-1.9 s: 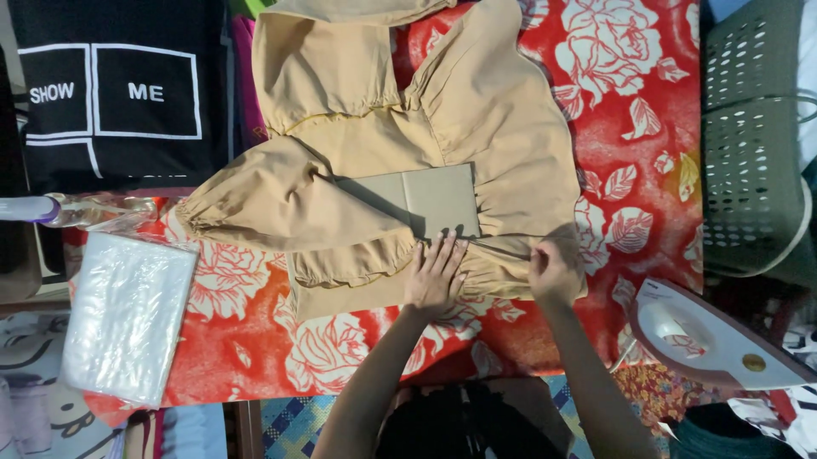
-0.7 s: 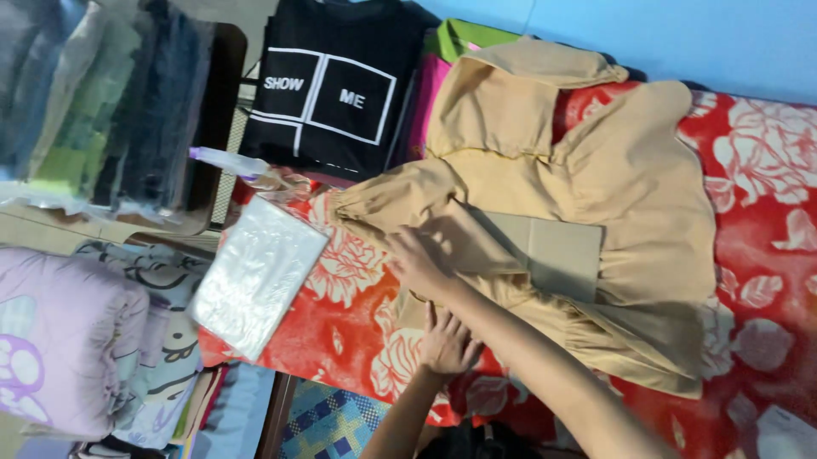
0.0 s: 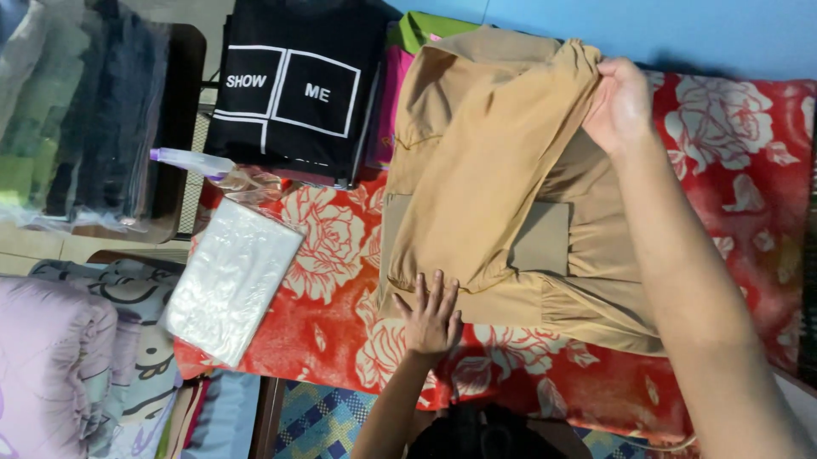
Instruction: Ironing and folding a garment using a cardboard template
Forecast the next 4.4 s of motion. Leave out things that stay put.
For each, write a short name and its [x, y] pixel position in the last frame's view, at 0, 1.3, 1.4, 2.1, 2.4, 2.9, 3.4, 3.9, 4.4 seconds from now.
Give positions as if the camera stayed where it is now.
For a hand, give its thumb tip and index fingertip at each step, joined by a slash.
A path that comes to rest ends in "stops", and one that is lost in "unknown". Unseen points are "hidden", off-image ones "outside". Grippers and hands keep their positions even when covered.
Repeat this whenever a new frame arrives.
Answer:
beige long-sleeved blouse: [511, 191] [534, 227] [536, 230] [535, 245] [537, 250] [542, 246] [542, 228] [530, 169] [532, 219]
left hand: [459, 312]/[454, 279] [427, 286]/[395, 294] [424, 292]/[389, 291] [417, 290]/[397, 280] [452, 286]/[457, 269] [520, 291]/[522, 257] [488, 272]/[475, 236] [424, 132]/[399, 103] [419, 189]/[424, 187]
right hand: [609, 69]/[582, 62] [682, 281]/[701, 269] [705, 296]/[720, 276] [669, 275]/[678, 285] [677, 277]/[694, 290] [604, 275]/[619, 248] [625, 279]/[654, 257] [583, 96]/[560, 71] [640, 177]/[633, 158]

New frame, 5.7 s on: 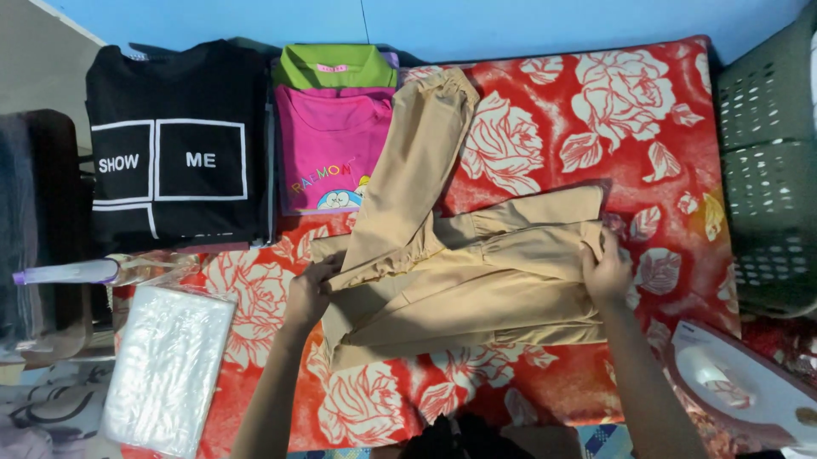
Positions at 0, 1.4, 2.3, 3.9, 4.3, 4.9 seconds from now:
beige long-sleeved blouse: [460, 270] [458, 269] [454, 271] [455, 291] [454, 305] [467, 285]
left hand: [325, 285]/[335, 275] [344, 251]/[322, 233] [317, 241]/[302, 244] [350, 312]/[343, 281] [349, 294]/[354, 283] [361, 281]/[356, 264]
right hand: [578, 244]/[601, 228] [572, 189]/[575, 183] [574, 198]/[595, 186] [615, 367]/[621, 361] outside [607, 242]/[602, 220]

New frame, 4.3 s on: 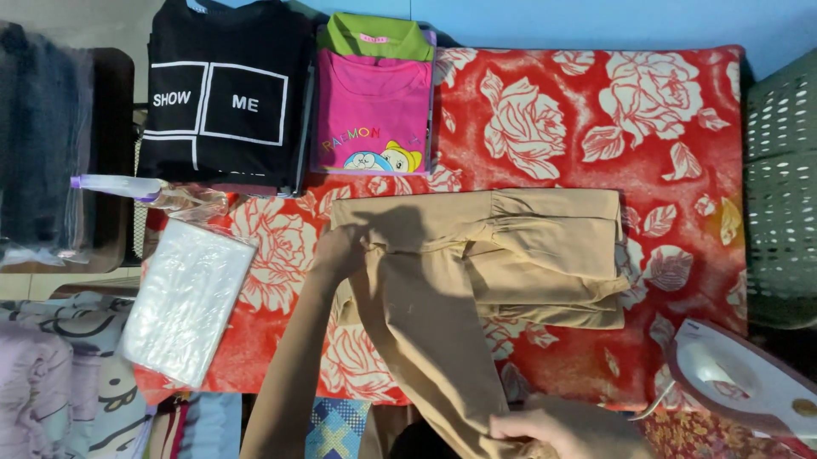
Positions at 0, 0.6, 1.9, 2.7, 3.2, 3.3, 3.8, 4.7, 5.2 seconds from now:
beige long-sleeved blouse: [472, 265] [484, 256] [484, 256] [491, 244] [485, 254] stops
brown cardboard template: [368, 269] [368, 269] [357, 270] [270, 293] [196, 307] stops
white and pink iron: [740, 380] [740, 380] [740, 380] [740, 380] [740, 380] [740, 380] [740, 380] [740, 380] [787, 283]
left hand: [370, 247]/[377, 238] [383, 238]/[380, 223] [338, 243]/[325, 245] [174, 332]/[173, 336] [238, 329]/[221, 335] [354, 296]/[340, 277] [477, 230]/[463, 192] [433, 225]/[409, 200] [472, 250]/[459, 230]
right hand: outside [627, 231]/[625, 209] [566, 214]/[588, 192] [567, 209]/[593, 190] [581, 209]/[608, 187] [579, 212]/[608, 189] [505, 228]/[511, 197] [623, 346]/[680, 357] [786, 303]/[808, 307]

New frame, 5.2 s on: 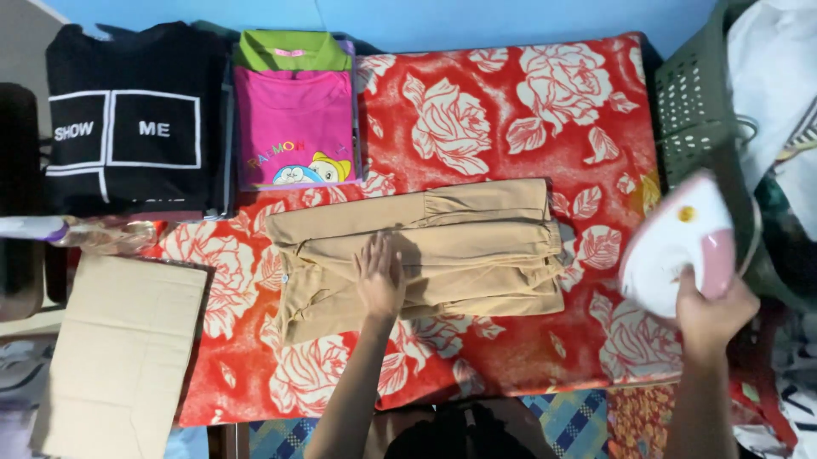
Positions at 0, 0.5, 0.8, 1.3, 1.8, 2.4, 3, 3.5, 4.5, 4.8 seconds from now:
white and pink iron: [683, 249] [499, 192] [503, 187] [445, 173] [330, 202] [296, 204] [298, 206] [307, 208] [492, 176] [492, 184]
left hand: [402, 253]/[388, 235] [366, 241]/[332, 218] [365, 238]/[332, 214] [354, 241]/[329, 220] [351, 262]/[319, 242] [347, 262]/[316, 243] [346, 262]/[314, 244] [347, 264]/[314, 245] [352, 270]/[320, 249] [352, 272]/[321, 251]
right hand: [687, 267]/[706, 268] [510, 197]/[515, 186] [512, 190]/[514, 179] [460, 182]/[458, 168] [337, 202]/[348, 197] [305, 204]/[318, 202] [310, 205]/[321, 200] [319, 208]/[328, 203] [505, 181]/[510, 172] [503, 183]/[504, 173]

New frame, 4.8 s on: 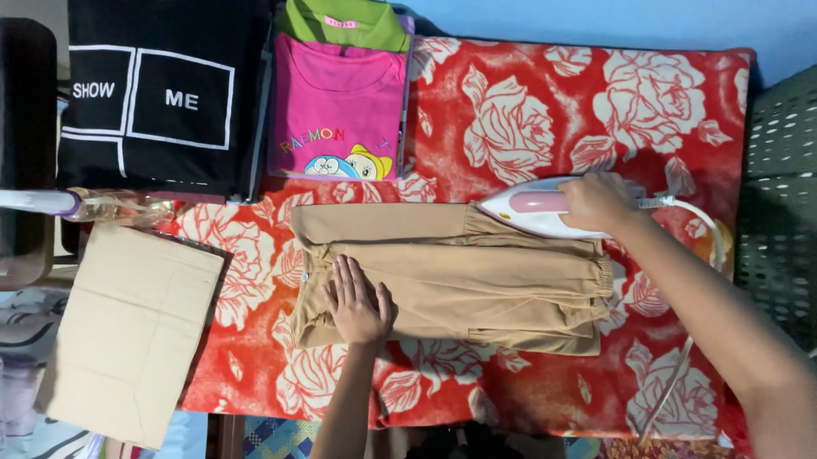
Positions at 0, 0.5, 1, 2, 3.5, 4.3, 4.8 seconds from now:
white and pink iron: [551, 208] [605, 223] [587, 361] [542, 362] [430, 373] [441, 362] [366, 340]
left hand: [381, 282]/[351, 254] [374, 288]/[346, 261] [305, 327]/[294, 334] [300, 331]/[290, 331] [322, 311]/[310, 303] [296, 335]/[285, 326] [236, 329]/[236, 329]
right hand: [563, 207]/[566, 195] [621, 244]/[623, 219] [588, 374]/[591, 356] [549, 378]/[553, 364] [426, 386]/[441, 374] [441, 379]/[452, 360] [357, 354]/[367, 341]

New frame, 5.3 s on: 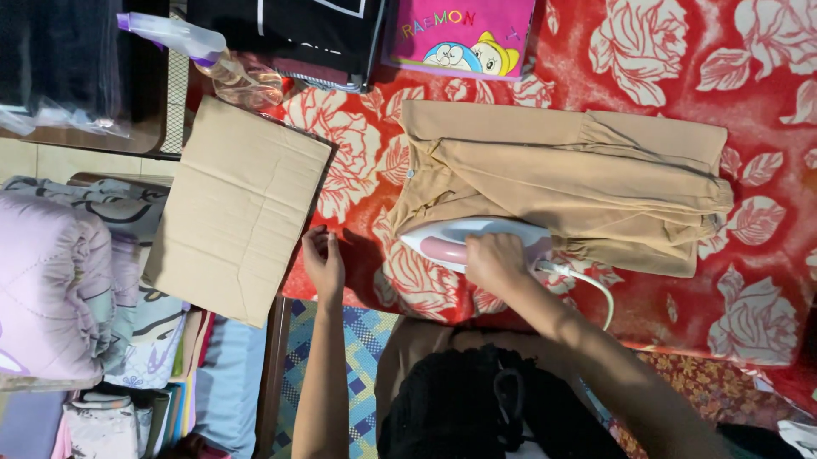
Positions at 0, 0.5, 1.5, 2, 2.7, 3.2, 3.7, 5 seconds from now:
beige long-sleeved blouse: [562, 186] [562, 186] [562, 186] [562, 186] [562, 186] [562, 186] [559, 183] [665, 183]
white and pink iron: [472, 245] [562, 255] [779, 234] [665, 193] [550, 161] [682, 175] outside outside
left hand: [332, 234]/[324, 228] [436, 239]/[413, 208] [556, 177]/[541, 138] [570, 181]/[555, 138] [425, 150]/[406, 122] [522, 178]/[510, 129] [439, 233]/[422, 234] [733, 222]/[740, 216]
right hand: [465, 257]/[474, 251] [545, 261]/[547, 265] [704, 236]/[706, 232] [623, 192]/[643, 189] [505, 170]/[523, 162] [629, 182]/[644, 183] outside [723, 98]/[724, 94]

